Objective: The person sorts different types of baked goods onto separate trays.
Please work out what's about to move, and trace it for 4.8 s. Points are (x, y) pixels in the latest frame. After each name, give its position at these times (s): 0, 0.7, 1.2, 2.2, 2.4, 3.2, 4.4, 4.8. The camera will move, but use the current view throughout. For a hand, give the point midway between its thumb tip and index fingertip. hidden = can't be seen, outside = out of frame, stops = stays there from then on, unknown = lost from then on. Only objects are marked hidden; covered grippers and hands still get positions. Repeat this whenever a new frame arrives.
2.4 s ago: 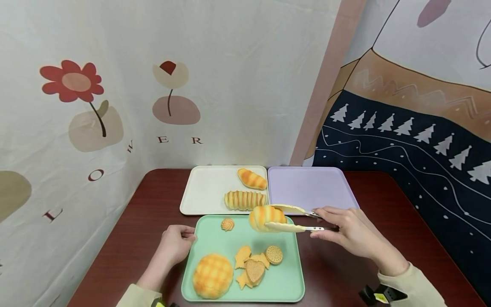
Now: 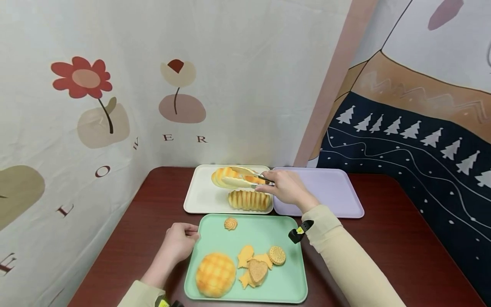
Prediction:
yellow-tipped metal tongs: (249, 178) (244, 177) (242, 176) (246, 173) (247, 171) (261, 181) (255, 243) (253, 257)
right hand: (252, 185) (245, 180) (246, 185) (247, 182) (249, 178) (264, 190) (257, 245) (255, 259)

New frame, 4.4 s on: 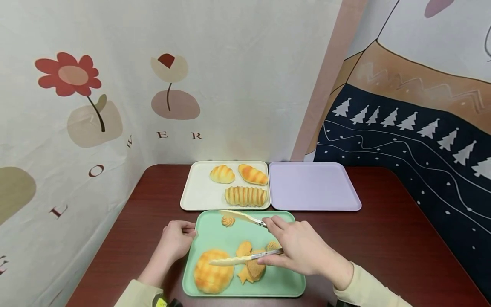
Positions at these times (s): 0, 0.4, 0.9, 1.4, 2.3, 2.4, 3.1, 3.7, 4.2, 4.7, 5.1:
yellow-tipped metal tongs: (252, 240) (250, 254) (246, 262) (245, 263) (245, 263) (245, 263) (248, 246) (247, 226) (241, 211) (240, 199) (235, 193)
large round crosshatched bun: (214, 271) (214, 271) (214, 271) (214, 271) (213, 270) (213, 270) (216, 253) (213, 230) (209, 213) (211, 199) (210, 193)
right hand: (254, 242) (252, 256) (249, 266) (247, 267) (250, 271) (250, 271) (252, 252) (254, 235) (244, 216) (242, 204) (238, 199)

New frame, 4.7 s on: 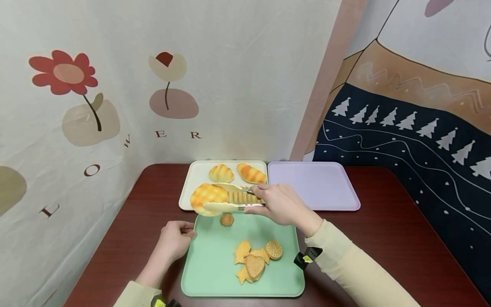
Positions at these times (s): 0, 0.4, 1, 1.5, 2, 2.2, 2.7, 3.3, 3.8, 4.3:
yellow-tipped metal tongs: (239, 199) (234, 193) (227, 187) (224, 188) (222, 189) (221, 189) (221, 189) (222, 187) (238, 191) (257, 207)
large round crosshatched bun: (209, 199) (208, 193) (204, 187) (203, 189) stops
right hand: (241, 204) (237, 199) (232, 195) (227, 196) (225, 197) (223, 197) (224, 196) (223, 190) (239, 195) (257, 213)

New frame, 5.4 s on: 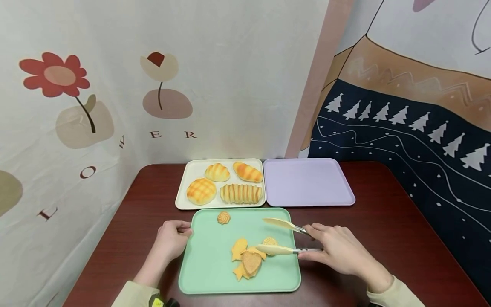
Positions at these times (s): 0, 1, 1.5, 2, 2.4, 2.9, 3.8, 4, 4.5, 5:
yellow-tipped metal tongs: (292, 238) (298, 248) (301, 245) (309, 234) (315, 220) (320, 204) (327, 195) stops
round patterned cookie: (270, 245) (270, 246) (273, 243) (278, 230) (285, 213) (292, 198) (305, 188) stops
right hand: (294, 244) (300, 254) (303, 251) (309, 241) (317, 225) (322, 208) (330, 199) stops

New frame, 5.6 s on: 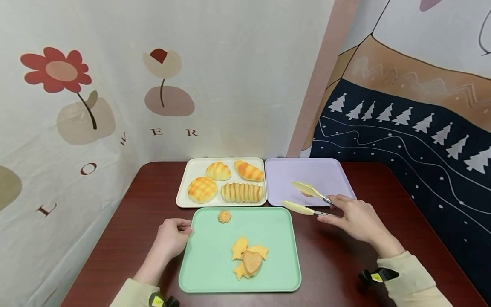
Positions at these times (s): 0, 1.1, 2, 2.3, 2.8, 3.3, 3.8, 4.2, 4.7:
yellow-tipped metal tongs: (315, 203) (294, 232) (283, 256) (280, 259) (279, 260) (279, 261) (279, 257) (285, 244) (294, 225)
heart-shaped cookie: (252, 262) (252, 262) (252, 262) (252, 262) (252, 262) (252, 260) (252, 256) (257, 241) (266, 220)
right hand: (317, 207) (294, 236) (283, 262) (282, 265) (281, 265) (281, 268) (283, 265) (287, 250) (296, 232)

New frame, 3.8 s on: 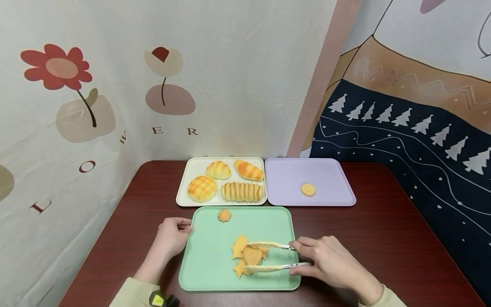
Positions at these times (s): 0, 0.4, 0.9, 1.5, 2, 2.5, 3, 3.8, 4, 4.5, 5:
yellow-tipped metal tongs: (280, 257) (286, 243) (294, 225) (303, 207) (307, 200) (309, 197) (308, 196) (307, 196) (307, 196) (304, 197) (286, 204)
heart-shaped cookie: (252, 256) (258, 240) (266, 220) (276, 199) (283, 191) (287, 188) (288, 187) (287, 188) stops
right hand: (284, 264) (288, 250) (297, 231) (305, 212) (308, 204) (310, 200) (309, 198) (307, 199) (307, 198) (304, 200) (286, 207)

